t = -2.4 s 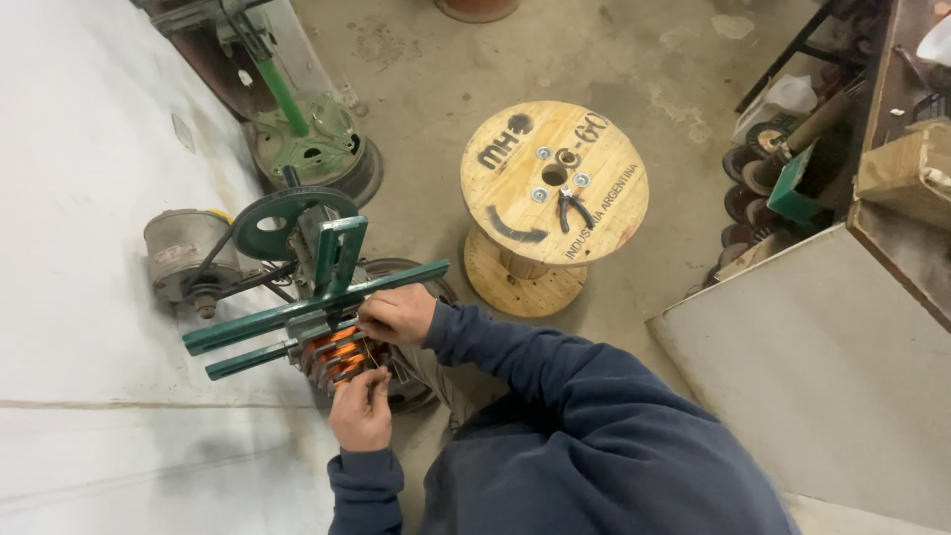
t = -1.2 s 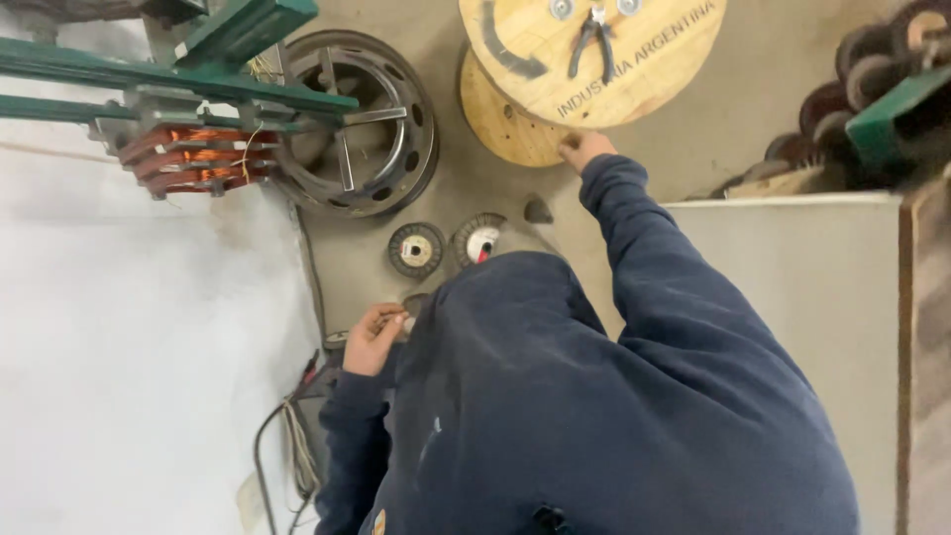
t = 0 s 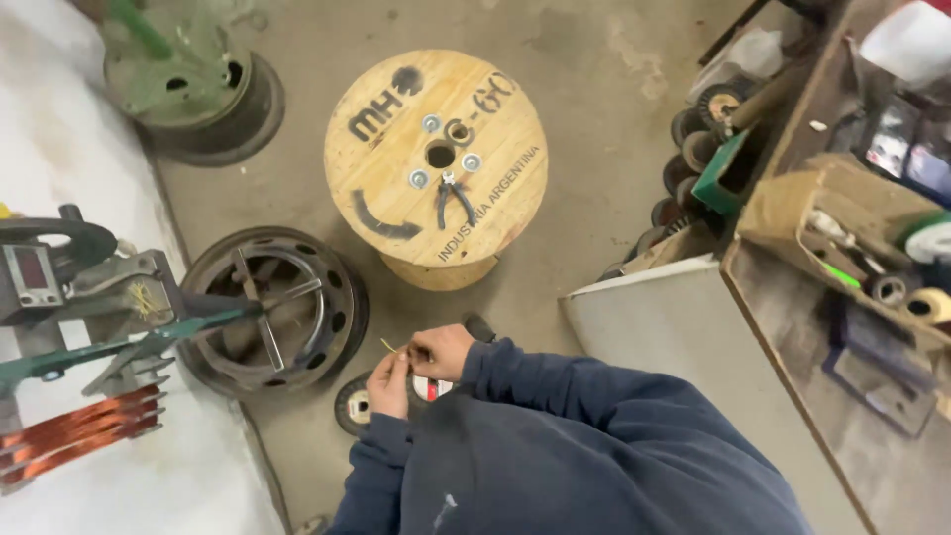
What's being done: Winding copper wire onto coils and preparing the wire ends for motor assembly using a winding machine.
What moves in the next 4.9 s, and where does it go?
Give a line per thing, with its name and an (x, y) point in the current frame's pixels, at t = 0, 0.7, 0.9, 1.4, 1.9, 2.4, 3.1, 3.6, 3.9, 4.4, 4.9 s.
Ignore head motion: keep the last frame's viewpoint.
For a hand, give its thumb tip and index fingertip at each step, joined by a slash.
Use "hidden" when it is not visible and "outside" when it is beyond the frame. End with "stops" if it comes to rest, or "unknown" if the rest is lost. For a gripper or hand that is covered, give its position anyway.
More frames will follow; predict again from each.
thin yellow string: (392, 349) (431, 431) (534, 461) (675, 531) outside outside outside outside outside outside outside
left hand: (398, 354)/(406, 347) (396, 399)/(409, 405) (498, 438)/(500, 440) outside/(660, 528) outside outside outside outside outside outside outside
right hand: (412, 364)/(416, 355) (490, 475)/(495, 464) (552, 488)/(554, 480) (681, 533)/(682, 529) (687, 530)/(680, 528) outside outside outside outside outside outside

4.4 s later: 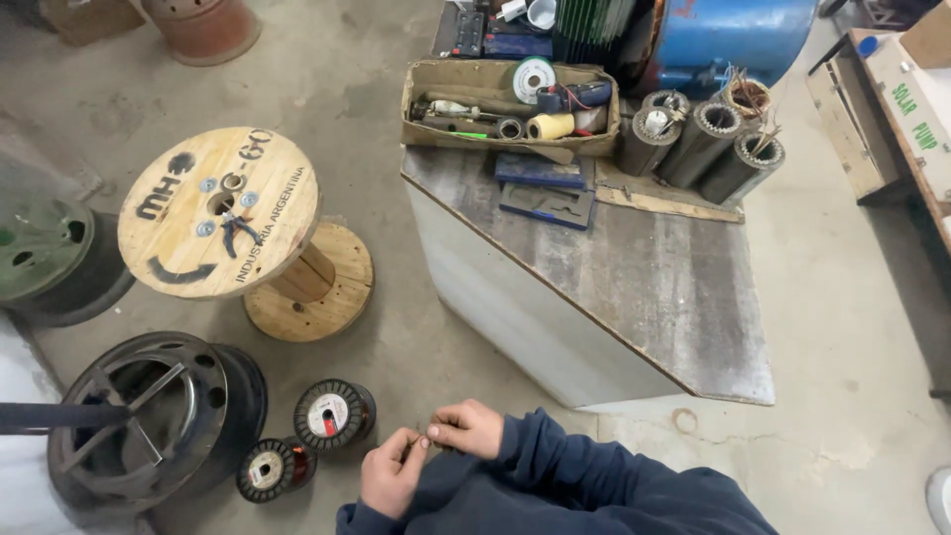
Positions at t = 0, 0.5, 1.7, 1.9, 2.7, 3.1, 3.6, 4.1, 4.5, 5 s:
thin yellow string: (425, 435) (424, 434) (422, 371) (425, 368) (418, 388) stops
left hand: (422, 441)/(418, 450) (420, 436)/(419, 448) (412, 381)/(423, 384) (411, 377)/(424, 376) (404, 389)/(402, 379) stops
right hand: (430, 431)/(434, 438) (431, 433)/(426, 429) (432, 386)/(429, 379) (431, 377)/(429, 367) (425, 375)/(429, 374) (430, 371)/(431, 372) (428, 374)/(429, 377) (426, 378)/(426, 374) (430, 376)/(432, 376) (434, 371)/(435, 373)

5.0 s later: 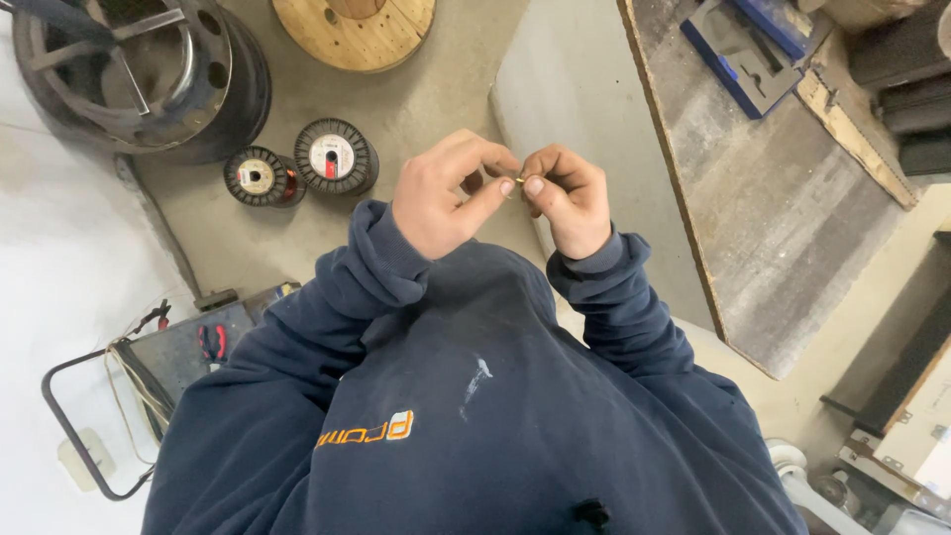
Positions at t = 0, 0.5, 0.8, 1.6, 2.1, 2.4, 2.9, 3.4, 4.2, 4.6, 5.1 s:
thin yellow string: (519, 181) (520, 190) (523, 193) (499, 183) (508, 197) (470, 215) (462, 188) (423, 156) (347, 132) (336, 118) (336, 125)
left hand: (506, 183)/(510, 171) (509, 190)/(506, 182) (508, 199)/(507, 190) (391, 216)/(394, 206) (419, 203)/(424, 173) (447, 217)/(454, 225) (442, 212)/(452, 186) (395, 172)/(418, 163) (332, 160)/(337, 169) (303, 156)/(304, 156) (332, 150)/(344, 134)
right hand: (533, 179)/(529, 181) (535, 183)/(526, 186) (540, 176)/(530, 179) (626, 151)/(618, 151) (516, 198)/(518, 191) (483, 212)/(488, 207) (467, 196)/(469, 192) (424, 168)/(427, 161) (358, 99)/(357, 102) (368, 84)/(365, 90) (332, 110)/(340, 112)

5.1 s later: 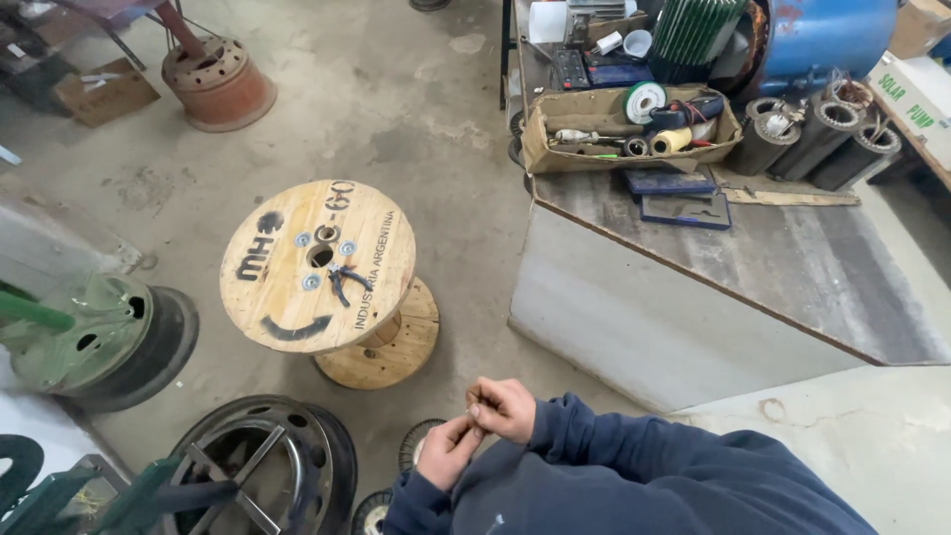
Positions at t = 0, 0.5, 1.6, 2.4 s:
thin yellow string: (474, 413) (482, 386) (437, 443) hidden
left hand: (477, 434)/(473, 415) (461, 438)/(457, 435) (432, 452)/(438, 458) (397, 433)/(402, 435)
right hand: (475, 406)/(477, 403) (501, 361)/(500, 364) (433, 392)/(435, 392) (381, 290)/(384, 294)

